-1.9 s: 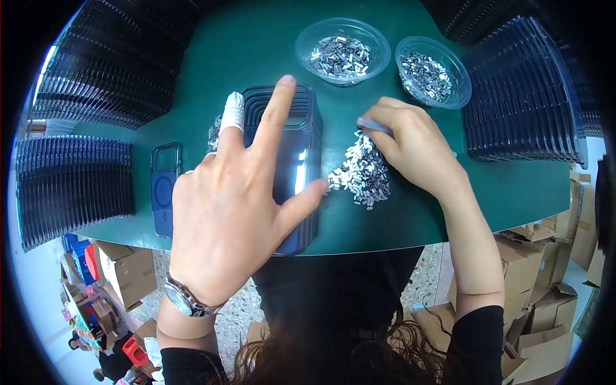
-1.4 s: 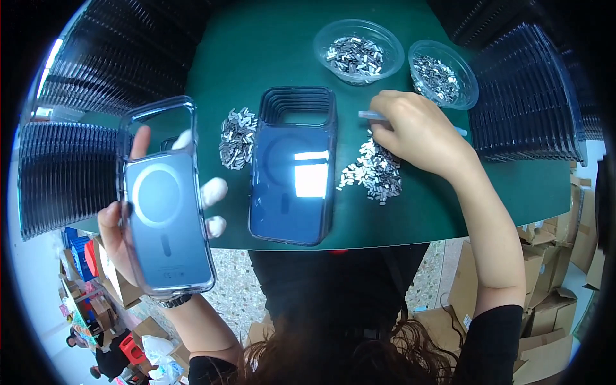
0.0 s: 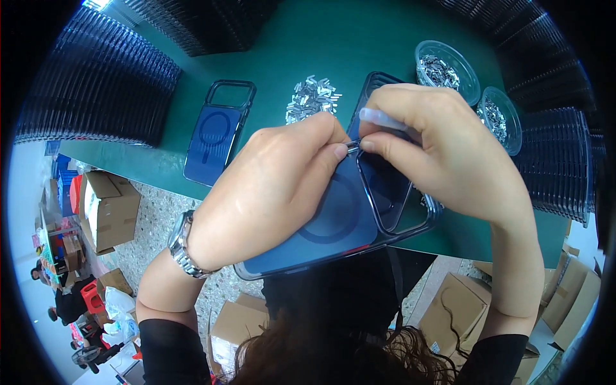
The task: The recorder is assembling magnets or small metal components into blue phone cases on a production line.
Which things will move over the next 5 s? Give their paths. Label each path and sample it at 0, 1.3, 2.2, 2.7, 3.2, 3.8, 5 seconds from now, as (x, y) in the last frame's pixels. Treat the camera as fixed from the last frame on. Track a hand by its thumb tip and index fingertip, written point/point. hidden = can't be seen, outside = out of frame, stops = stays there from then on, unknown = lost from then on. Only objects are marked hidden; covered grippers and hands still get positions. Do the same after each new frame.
translucent blue pen-like tool: (390, 122) (517, 138) (486, 91) (461, 65) (443, 53) (453, 64) (472, 74)
blue phone case: (337, 210) (339, 201) (328, 188) (320, 181) (311, 173) stops
left hand: (342, 149)/(336, 152) (351, 135)/(362, 121) (317, 129)/(328, 115) (297, 126)/(307, 113) (288, 114)/(297, 102) (293, 114)/(301, 103) (286, 123)/(293, 109)
right hand: (373, 133)/(381, 122) (391, 139)/(384, 117) (365, 130)/(356, 114) (353, 120)/(339, 99) (337, 112)/(321, 88) (341, 111)/(328, 84) (344, 123)/(318, 83)

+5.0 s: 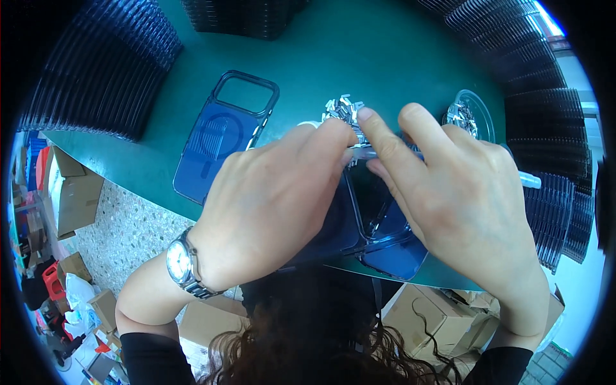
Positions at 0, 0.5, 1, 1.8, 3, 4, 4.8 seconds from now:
translucent blue pen-like tool: (527, 180) (397, 175) (395, 192) (379, 185) (361, 88) (418, 231) (522, 195)
blue phone case: (342, 214) (355, 232) (350, 244) (345, 236) (297, 226) (377, 276) (438, 192)
left hand: (328, 158)/(339, 143) (344, 181)/(352, 168) (355, 204)/(359, 182) (340, 195)/(342, 179) (274, 183)/(280, 174) (384, 233)/(382, 230) (436, 290)/(409, 148)
right hand: (391, 172)/(377, 122) (418, 197)/(409, 143) (414, 215)/(408, 155) (413, 212)/(403, 162) (355, 101)/(353, 86) (429, 244)/(435, 216) (508, 201)/(536, 188)

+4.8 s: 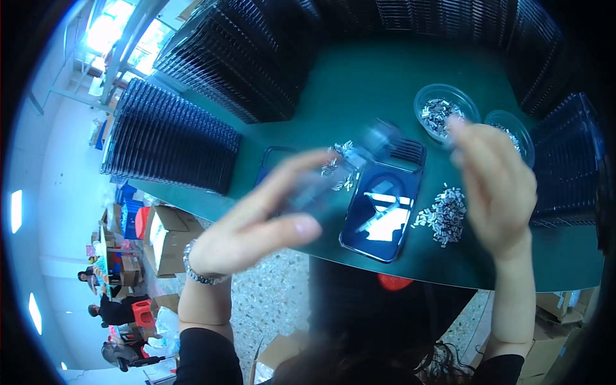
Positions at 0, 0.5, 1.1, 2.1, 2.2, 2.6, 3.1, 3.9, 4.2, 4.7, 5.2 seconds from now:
translucent blue pen-like tool: (454, 140) (475, 147) (472, 159) (461, 184) (464, 183) (464, 188) (494, 181) (410, 197) (407, 185) (418, 207) (409, 205)
blue phone case: (337, 171) (269, 179) (268, 188) stops
blue phone case: (382, 202) (382, 202) (382, 202) (312, 252) (335, 253) (348, 264) (375, 250) (376, 249) (378, 247) (380, 250) (392, 254)
left hand: (317, 222)/(327, 156) (285, 198)/(249, 166) (408, 214)/(402, 137) (297, 210)/(303, 195) (319, 214)/(324, 205) (328, 226)/(333, 220) (370, 210)/(373, 202) (386, 203)/(382, 204) (385, 203)/(390, 196) (389, 208)/(382, 205) (391, 213)/(381, 209)
right hand: (459, 154)/(446, 121) (476, 155)/(472, 133) (471, 161)/(468, 147) (458, 190)/(460, 187) (460, 188)/(461, 186) (456, 194)/(459, 191) (469, 189)/(467, 187) (415, 198)/(405, 190) (407, 193)/(404, 185) (423, 216)/(410, 185) (419, 219)/(413, 197)

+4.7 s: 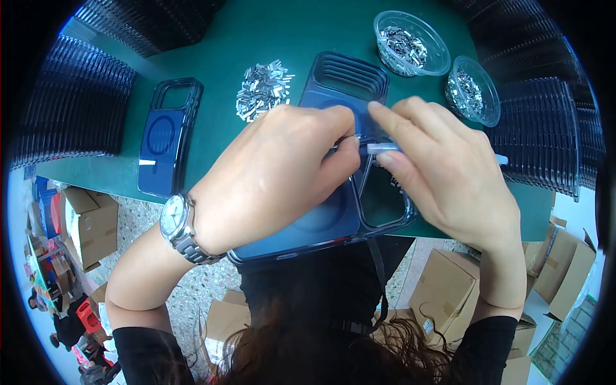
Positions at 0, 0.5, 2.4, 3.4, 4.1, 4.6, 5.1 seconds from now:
translucent blue pen-like tool: (387, 148) (371, 145) (309, 142) (523, 137) (444, 98) (435, 122) (425, 127)
blue phone case: (322, 202) (338, 204) (304, 217) (286, 168) (170, 132) (163, 137) (163, 137)
blue phone case: (339, 104) (339, 104) (339, 104) (339, 104) (339, 104) (339, 104) (195, 126)
left hand: (344, 147)/(332, 144) (347, 155)/(334, 150) (283, 160)/(290, 151) (266, 226)/(267, 150) (187, 156)/(140, 122) (361, 154)/(372, 58) (142, 94)/(157, 37)
right hand: (392, 160)/(377, 118) (384, 164)/(379, 135) (327, 144)/(318, 125) (353, 151)/(350, 94) (444, 105)/(443, 85) (435, 121)/(424, 112) (420, 130)/(419, 128)

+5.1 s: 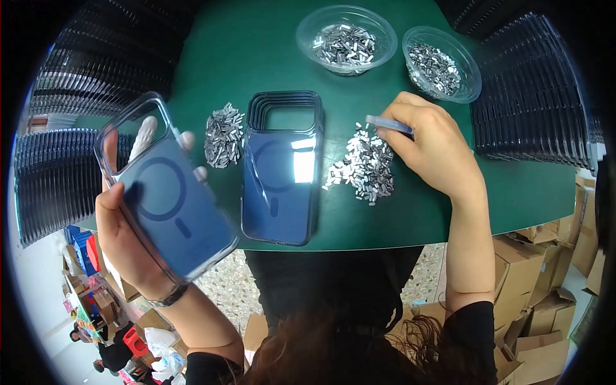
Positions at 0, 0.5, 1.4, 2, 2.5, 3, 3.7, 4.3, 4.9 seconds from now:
translucent blue pen-like tool: (392, 124) (390, 128) (276, 193) (255, 173) (249, 92) (246, 100) (231, 165) (265, 179) (429, 150)
blue phone case: (167, 191) (248, 229) (266, 246) (256, 236) (239, 245) (243, 242) (254, 236) (276, 239) (272, 230)
left hand: (118, 185)/(118, 129) (210, 190)/(215, 171) (248, 206)/(250, 196) (234, 194)/(232, 184) (217, 215)/(221, 206) (224, 214)/(225, 207) (229, 205)/(232, 200) (254, 198)/(260, 183) (265, 189)/(251, 187)
right hand: (386, 130)/(386, 126) (357, 133)/(353, 123) (273, 188)/(260, 180) (278, 187)/(253, 163) (245, 99)/(249, 90) (247, 108)/(242, 96) (235, 180)/(226, 175) (280, 180)/(268, 173) (304, 184)/(287, 163)

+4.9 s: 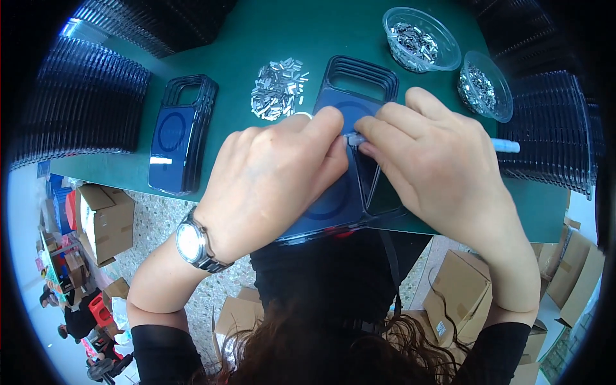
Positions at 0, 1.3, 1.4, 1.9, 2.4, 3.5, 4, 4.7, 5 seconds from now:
translucent blue pen-like tool: (502, 145) (445, 88) (445, 93) (493, 138) (442, 129) (361, 172) (350, 172) (338, 137) (317, 136)
blue phone case: (332, 193) (174, 130) stops
blue phone case: (351, 111) (351, 111) (351, 111) (351, 111) (233, 149) (321, 209) (316, 206) (312, 192) (299, 188)
left hand: (333, 146)/(320, 141) (190, 159)/(147, 126) (189, 163)/(143, 124) (370, 146)/(361, 63) (183, 120)/(223, 81) (310, 163)/(313, 158) (314, 165)/(302, 156) (305, 153)/(290, 151) (287, 152)/(277, 150)
right hand: (381, 150)/(371, 125) (439, 92)/(445, 70) (440, 94)/(448, 72) (473, 123)/(472, 112) (436, 129)/(436, 126) (373, 171)/(357, 149) (367, 165)/(350, 144) (357, 155)/(342, 125) (337, 147)/(322, 120)

